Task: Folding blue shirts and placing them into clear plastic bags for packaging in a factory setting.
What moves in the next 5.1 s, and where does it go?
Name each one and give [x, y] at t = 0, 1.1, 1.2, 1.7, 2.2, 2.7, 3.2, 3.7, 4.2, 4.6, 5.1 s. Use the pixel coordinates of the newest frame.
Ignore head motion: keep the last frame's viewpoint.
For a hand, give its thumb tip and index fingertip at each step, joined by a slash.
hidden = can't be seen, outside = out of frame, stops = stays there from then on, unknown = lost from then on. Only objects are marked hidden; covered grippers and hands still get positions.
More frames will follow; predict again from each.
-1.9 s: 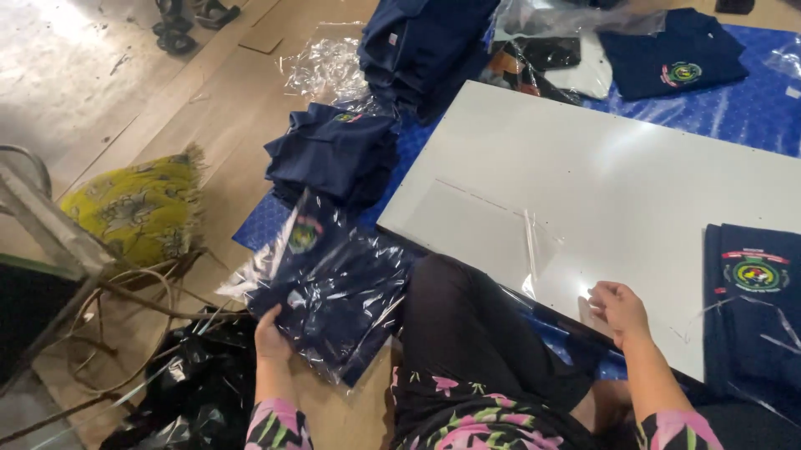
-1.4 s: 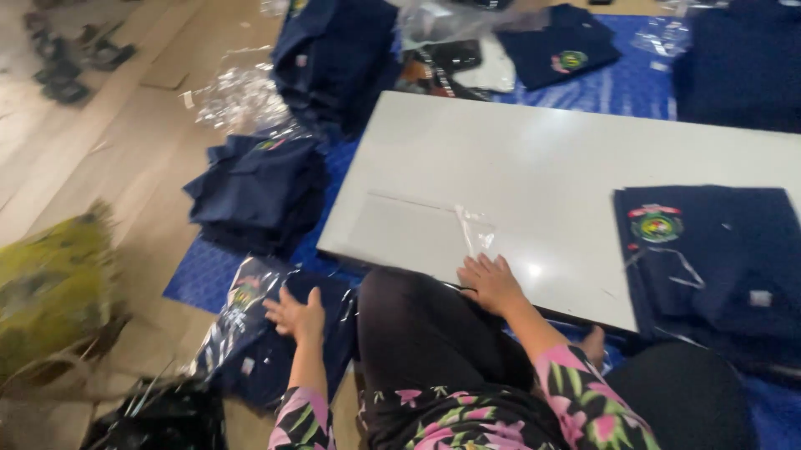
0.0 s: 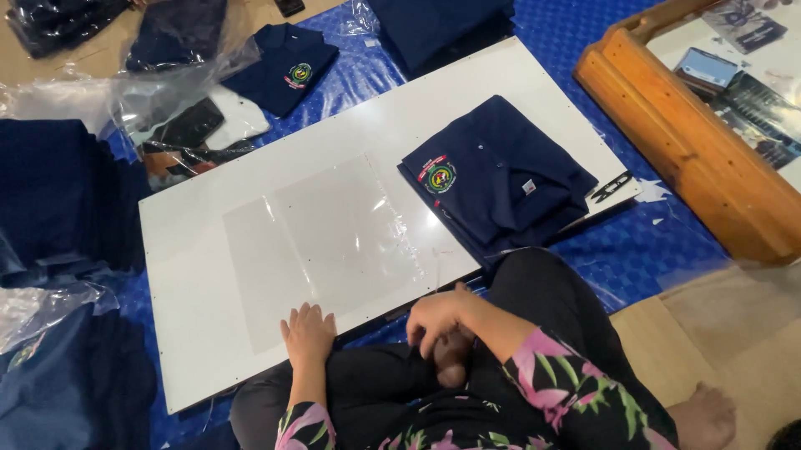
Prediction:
folded navy polo shirt: [496, 177] [487, 184] [487, 190] [476, 194] [421, 215] [418, 221] [409, 241] [392, 249] [459, 190] [436, 206] [417, 228]
clear plastic bag: [323, 250] [323, 250] [323, 250] [323, 250] [323, 250] [323, 250] [323, 250] [323, 250] [324, 244] [302, 243] [288, 243]
left hand: [331, 315]/[316, 308] [446, 243]/[443, 236] [452, 239]/[442, 231] [418, 247]/[415, 248] [368, 232]/[352, 225] [446, 275]/[437, 228] [397, 277]/[386, 241] [422, 287]/[448, 264] [375, 286]/[356, 273] [324, 290]/[320, 284] [328, 296]/[329, 296]
right hand: [424, 358]/[412, 348] [454, 247]/[454, 243] [485, 217]/[485, 219] [520, 209]/[538, 204] [453, 232]/[447, 222] [437, 248]/[425, 243] [412, 272]/[406, 225] [408, 251]/[408, 260] [473, 224]/[476, 193] [454, 237]/[453, 206] [448, 253]/[438, 229]

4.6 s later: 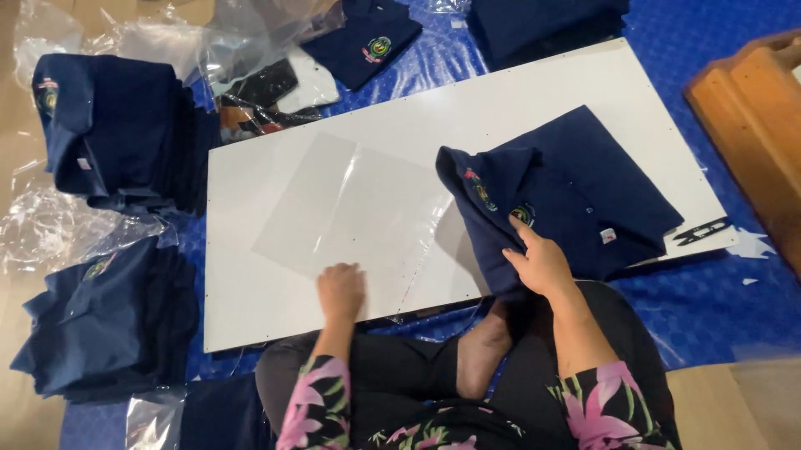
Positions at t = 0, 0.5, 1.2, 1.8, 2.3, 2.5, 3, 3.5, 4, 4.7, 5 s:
folded navy polo shirt: [491, 210] [461, 232] [448, 240] [450, 240] [444, 243] [438, 244] [439, 244] [442, 240] [443, 242] [417, 264] [411, 297]
clear plastic bag: [348, 222] [336, 218] [328, 223] [318, 227] [261, 239] [235, 260] [273, 258] [283, 246] [315, 242] [309, 245] [318, 244]
left hand: [360, 273]/[357, 266] [363, 279]/[364, 279] [356, 280]/[352, 275] [354, 284]/[354, 278] [241, 306]/[248, 285] [274, 296]/[262, 302] [340, 277]/[288, 314] [365, 277]/[336, 261] [384, 312]/[372, 280] [351, 286]/[348, 280] [339, 291]/[339, 276]
right hand: [505, 251]/[510, 217] [496, 267]/[489, 238] [499, 272]/[484, 247] [502, 272]/[488, 246] [495, 276]/[481, 251] [489, 279]/[475, 253] [492, 278]/[477, 252] [494, 275]/[480, 249] [496, 275]/[480, 249] [476, 291]/[456, 269] [475, 299]/[443, 289]

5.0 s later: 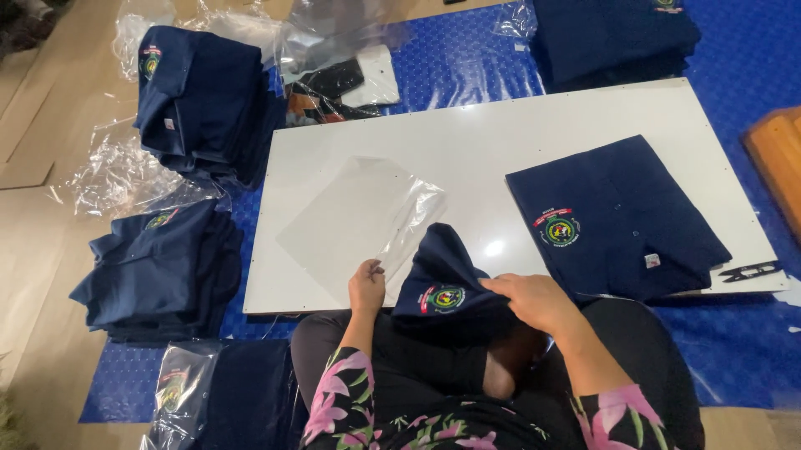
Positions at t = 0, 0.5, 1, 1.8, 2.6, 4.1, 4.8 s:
folded navy polo shirt: [451, 288] [474, 255] [488, 239] [478, 248] [462, 260] [441, 298] [462, 262]
left hand: [376, 275]/[378, 263] [404, 278]/[400, 280] [396, 268]/[387, 267] [403, 285]/[393, 275] [400, 279]/[396, 280] [408, 256]/[421, 246] [407, 264]/[425, 244]
right hand: [514, 298]/[483, 285] [535, 289]/[512, 265] [545, 278]/[526, 253] [539, 283]/[520, 259] [520, 292]/[501, 267] [505, 304]/[472, 296] [511, 291]/[492, 269]

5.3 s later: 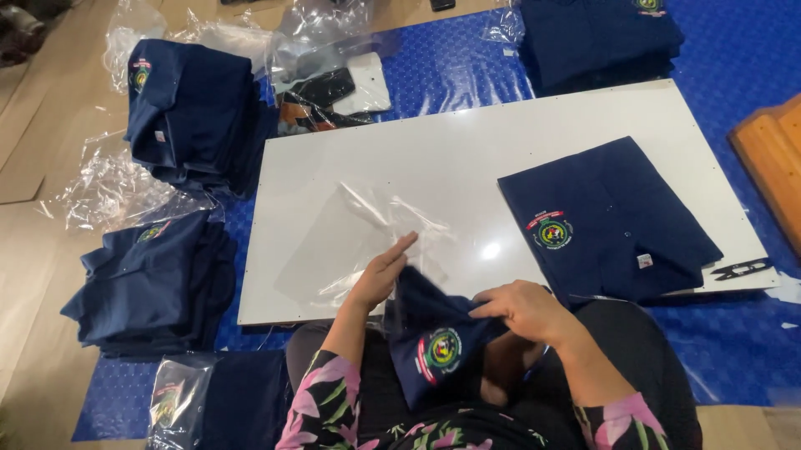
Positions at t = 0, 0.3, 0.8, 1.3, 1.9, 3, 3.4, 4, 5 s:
folded navy polo shirt: [438, 333] [455, 274] [433, 256] [444, 267] [463, 244] [453, 244] [463, 238] [459, 264] [445, 246]
clear plastic bag: [373, 243] [383, 234] [413, 224] [431, 200] [475, 203] [449, 238] [469, 247] [471, 266] [446, 255]
left hand: [402, 258]/[417, 237] [414, 280]/[433, 262] [496, 309]/[517, 287] [425, 233]/[416, 216] [422, 250]/[401, 243] [491, 283]/[492, 280] [437, 290]/[414, 256] [410, 296]/[435, 308] [365, 267]/[378, 270]
right hand: [505, 310]/[471, 315] [510, 295]/[489, 277] [474, 292]/[474, 273] [460, 288]/[472, 250] [488, 272]/[498, 242] [457, 300]/[456, 267] [475, 273]/[471, 248] [473, 268]/[471, 242] [420, 281]/[411, 276]

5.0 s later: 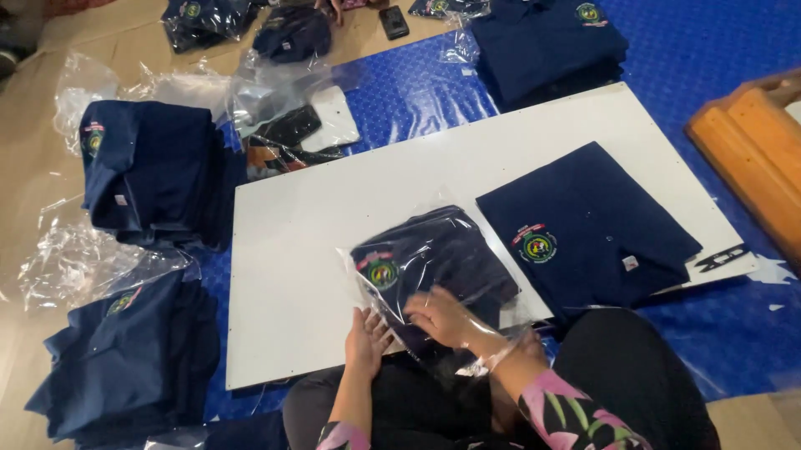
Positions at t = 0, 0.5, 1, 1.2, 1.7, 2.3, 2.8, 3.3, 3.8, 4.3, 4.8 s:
folded navy polo shirt: [433, 278] [415, 282] [410, 278] [401, 278] [395, 273] [403, 273] [398, 267] [395, 260] [398, 262] [397, 278] [409, 281]
clear plastic bag: [436, 285] [420, 287] [415, 286] [407, 283] [408, 278] [416, 281] [411, 275] [405, 269] [410, 277] [409, 290] [421, 291]
left hand: [355, 310]/[368, 309] [386, 311]/[381, 307] [382, 314]/[347, 305] [449, 353]/[441, 342] [436, 334]/[410, 304] [488, 387]/[468, 393] [464, 371]/[436, 335] [465, 376]/[436, 334] [389, 318]/[382, 299] [418, 325]/[417, 324] [470, 280]/[477, 277]
right hand: [413, 318]/[403, 313] [394, 334]/[395, 295] [411, 306]/[416, 267] [440, 283]/[443, 260] [437, 273]/[428, 270] [433, 313]/[431, 275] [413, 312]/[412, 280] [410, 298]/[413, 272] [473, 369]/[463, 368] [485, 279]/[493, 274] [491, 291]/[489, 287]

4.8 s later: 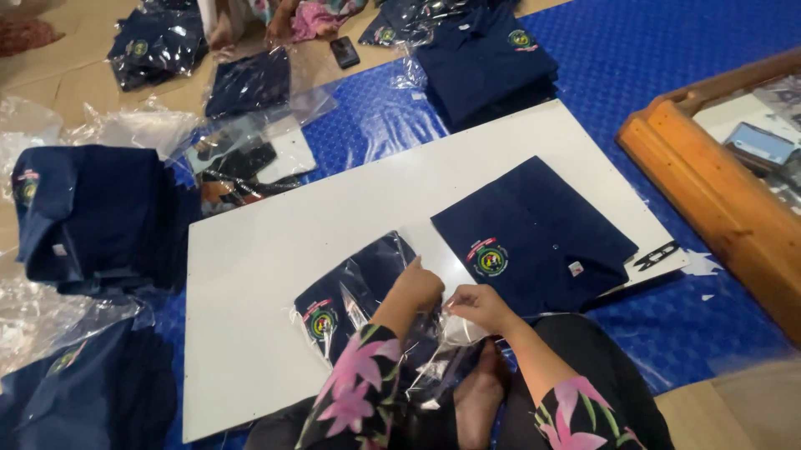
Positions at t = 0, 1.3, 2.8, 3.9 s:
folded navy polo shirt: [369, 306] [353, 250] [365, 275] [375, 282]
clear plastic bag: [382, 315] [362, 266] [369, 289] [375, 287]
left hand: [430, 299]/[438, 295] [295, 312]/[292, 302] [413, 389]/[413, 379] [362, 357]/[361, 347]
right hand: [449, 309]/[447, 305] [440, 247]/[430, 244] [408, 323]/[414, 326] [431, 303]/[430, 303]

